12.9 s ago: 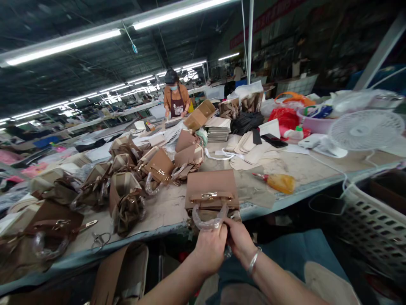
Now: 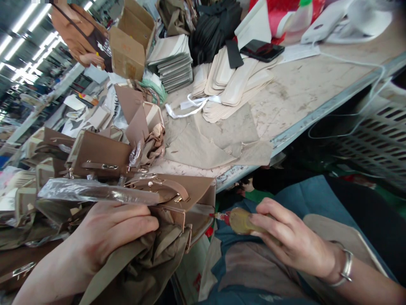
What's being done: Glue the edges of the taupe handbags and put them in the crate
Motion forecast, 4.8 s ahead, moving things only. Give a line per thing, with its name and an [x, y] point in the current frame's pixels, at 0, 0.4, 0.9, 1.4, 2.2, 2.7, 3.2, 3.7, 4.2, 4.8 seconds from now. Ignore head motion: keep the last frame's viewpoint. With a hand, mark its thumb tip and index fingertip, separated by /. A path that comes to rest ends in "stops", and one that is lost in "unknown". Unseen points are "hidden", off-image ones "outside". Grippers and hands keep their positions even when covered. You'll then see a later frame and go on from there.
taupe handbag: hidden [173, 205] [176, 199] [175, 195] [179, 188] [181, 186] [183, 183] [185, 178] [183, 176] [178, 172]
amber glue bottle with red nozzle: [241, 221] [242, 217] [243, 217] [241, 214] [247, 195] [248, 193] [249, 187] [249, 187] [246, 183] [244, 178]
right hand: [260, 226]/[248, 221] [262, 222]/[250, 220] [263, 221]/[250, 222] [262, 219]/[248, 221] [257, 201]/[252, 193] [258, 196]/[253, 188] [255, 189]/[253, 181] [254, 186]/[252, 178] [258, 185]/[248, 181] [257, 179]/[248, 175]

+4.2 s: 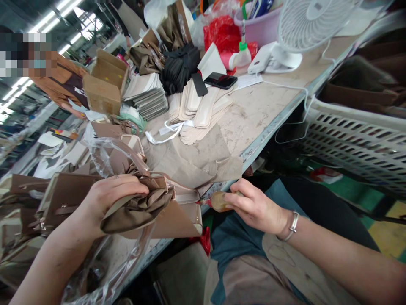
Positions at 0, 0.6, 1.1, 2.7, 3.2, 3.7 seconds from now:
taupe handbag: [160, 208] [152, 207] [152, 206] [154, 201] [154, 199] [156, 202]
amber glue bottle with red nozzle: [222, 202] [218, 199] [217, 191] [208, 168] [204, 156] [206, 159]
left hand: [140, 208]/[147, 195] [149, 196]/[153, 184] [150, 192]/[153, 181] [149, 182]/[149, 170] [139, 173]/[143, 162] [141, 170]/[145, 160]
right hand: [233, 202]/[222, 200] [229, 197]/[220, 196] [226, 191]/[219, 187] [221, 168]/[213, 164] [214, 158]/[209, 151] [214, 160]/[210, 155]

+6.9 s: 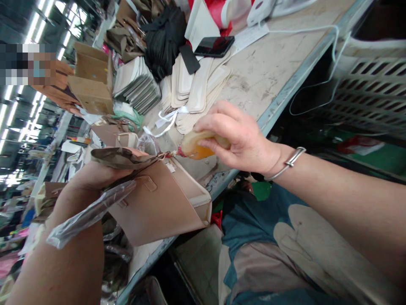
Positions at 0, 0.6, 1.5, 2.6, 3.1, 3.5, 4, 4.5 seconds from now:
taupe handbag: [159, 202] [160, 201] [161, 199] [157, 201] [158, 200] [157, 202] [146, 196] [140, 203]
amber glue bottle with red nozzle: [199, 145] [207, 153] [211, 159] [213, 167] [219, 163] [217, 163] [218, 168] [213, 166]
right hand: [203, 140]/[194, 132] [210, 150]/[204, 143] [212, 156]/[205, 149] [219, 165]/[213, 159] [219, 161]/[216, 155] [218, 160]/[214, 153] [218, 165]/[213, 158] [219, 164]/[209, 160]

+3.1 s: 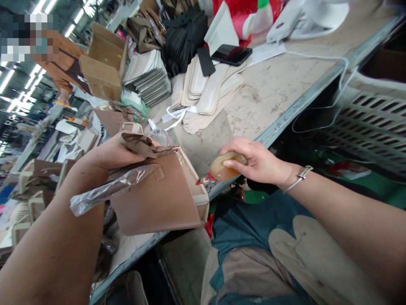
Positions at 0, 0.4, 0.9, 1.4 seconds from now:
taupe handbag: [159, 194] [157, 196] [149, 188] [143, 194]
left hand: [154, 158]/[158, 151] [151, 159]/[156, 152] [136, 159]/[141, 150] [127, 178]/[138, 165]

